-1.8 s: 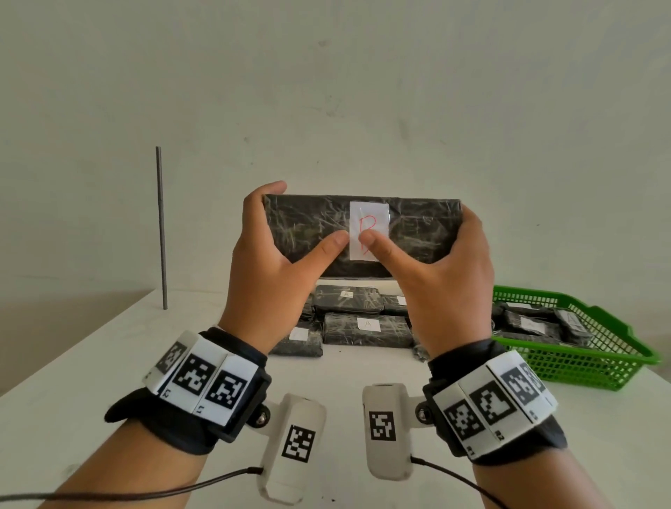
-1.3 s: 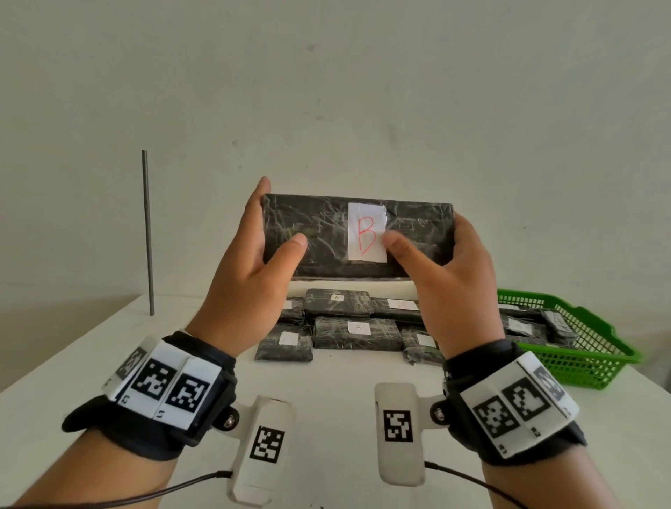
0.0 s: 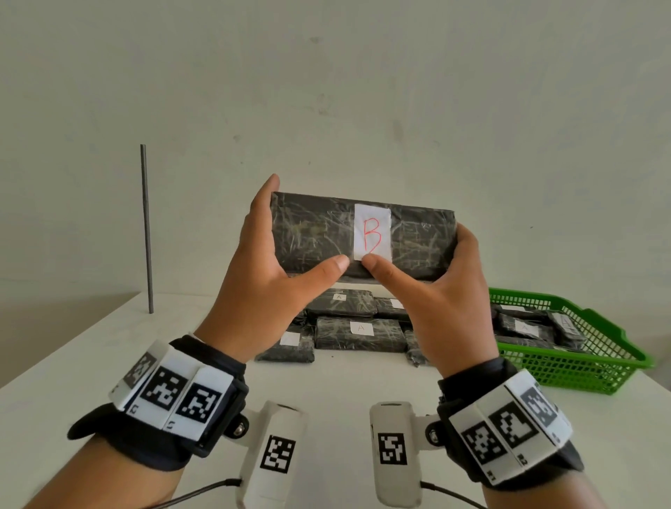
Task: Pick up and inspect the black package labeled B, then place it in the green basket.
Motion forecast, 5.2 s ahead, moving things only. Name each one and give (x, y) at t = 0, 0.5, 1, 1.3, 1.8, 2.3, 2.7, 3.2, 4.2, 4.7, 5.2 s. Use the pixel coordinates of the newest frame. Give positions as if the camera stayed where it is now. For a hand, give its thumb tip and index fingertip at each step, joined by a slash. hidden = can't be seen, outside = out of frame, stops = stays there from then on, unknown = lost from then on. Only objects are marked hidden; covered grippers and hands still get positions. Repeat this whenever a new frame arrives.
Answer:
black wrapped package labeled B: (364, 237) (380, 250) (393, 256) (387, 257) (382, 256) (379, 253) (383, 264) (397, 267) (388, 267) (385, 264) (382, 259)
left hand: (342, 257)/(280, 175) (347, 248)/(325, 233) (363, 242)/(336, 240) (379, 240)/(325, 238) (351, 224)/(323, 237) (324, 217)/(320, 233) (371, 234)/(320, 237) (354, 243)/(338, 251) (351, 226)/(330, 245) (364, 232)/(326, 229) (357, 253)/(323, 229)
right hand: (369, 261)/(426, 217) (423, 258)/(441, 216) (435, 239)/(452, 247) (408, 247)/(452, 249) (415, 225)/(443, 242) (463, 244)/(457, 233) (407, 249)/(437, 244) (447, 222)/(456, 246) (438, 224)/(448, 265) (396, 233)/(443, 245) (397, 253)/(441, 247)

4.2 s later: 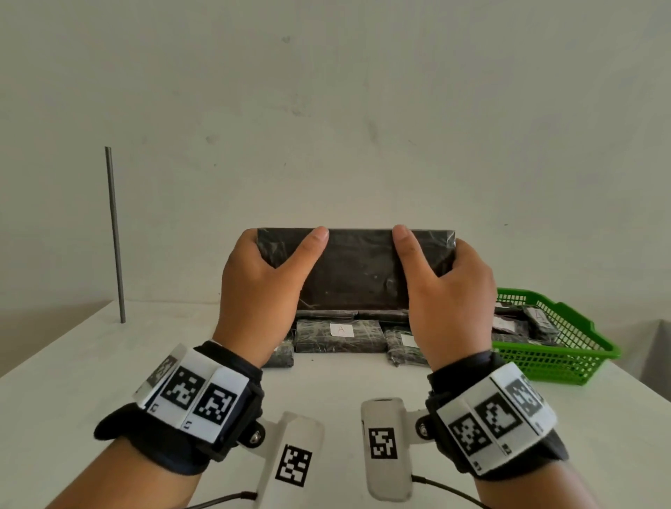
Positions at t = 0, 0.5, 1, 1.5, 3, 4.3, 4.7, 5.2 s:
black wrapped package labeled B: (356, 269) (352, 266) (349, 261) (348, 259) (348, 270) (349, 274) (355, 275) (363, 301)
left hand: (317, 229)/(298, 248) (327, 234)/(293, 232) (322, 256)/(291, 231) (311, 269)/(291, 233) (334, 260)/(295, 256) (301, 240)/(291, 270) (294, 266)/(306, 287) (355, 250)/(347, 275)
right hand: (404, 225)/(416, 265) (361, 235)/(412, 245) (362, 255)/(409, 247) (395, 257)/(402, 239) (365, 276)/(409, 262) (387, 242)/(407, 244) (399, 279)/(404, 256) (381, 274)/(373, 274)

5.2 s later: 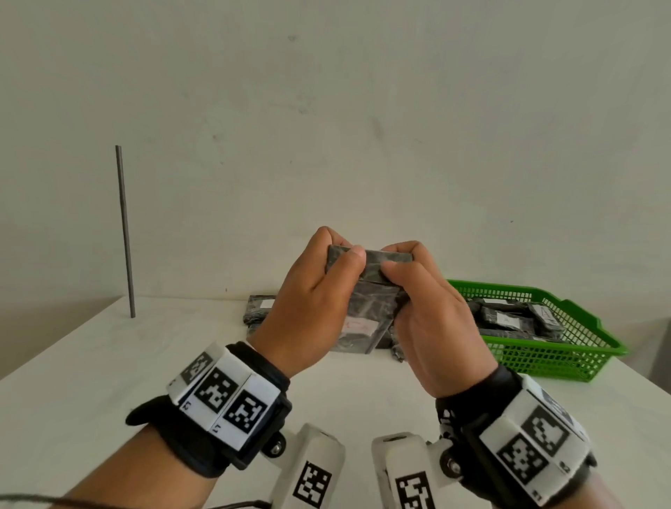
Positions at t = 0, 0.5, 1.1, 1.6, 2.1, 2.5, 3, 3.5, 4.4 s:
black wrapped package labeled B: (367, 294) (365, 294) (343, 308) (337, 276) (378, 297) (372, 279) (359, 272) (280, 318) (202, 295)
left hand: (360, 244)/(351, 269) (341, 250)/(345, 267) (334, 270)/(341, 289) (316, 260)/(328, 278) (372, 264)/(370, 253) (362, 263)/(360, 256) (333, 252)/(341, 250) (226, 227)/(245, 247) (196, 313)/(201, 286)
right hand: (385, 268)/(377, 268) (389, 254)/(376, 264) (399, 256)/(386, 261) (369, 320)/(353, 258) (396, 274)/(379, 282) (385, 278)/(375, 259) (386, 251)/(361, 247) (287, 378)/(282, 320) (252, 309)/(263, 303)

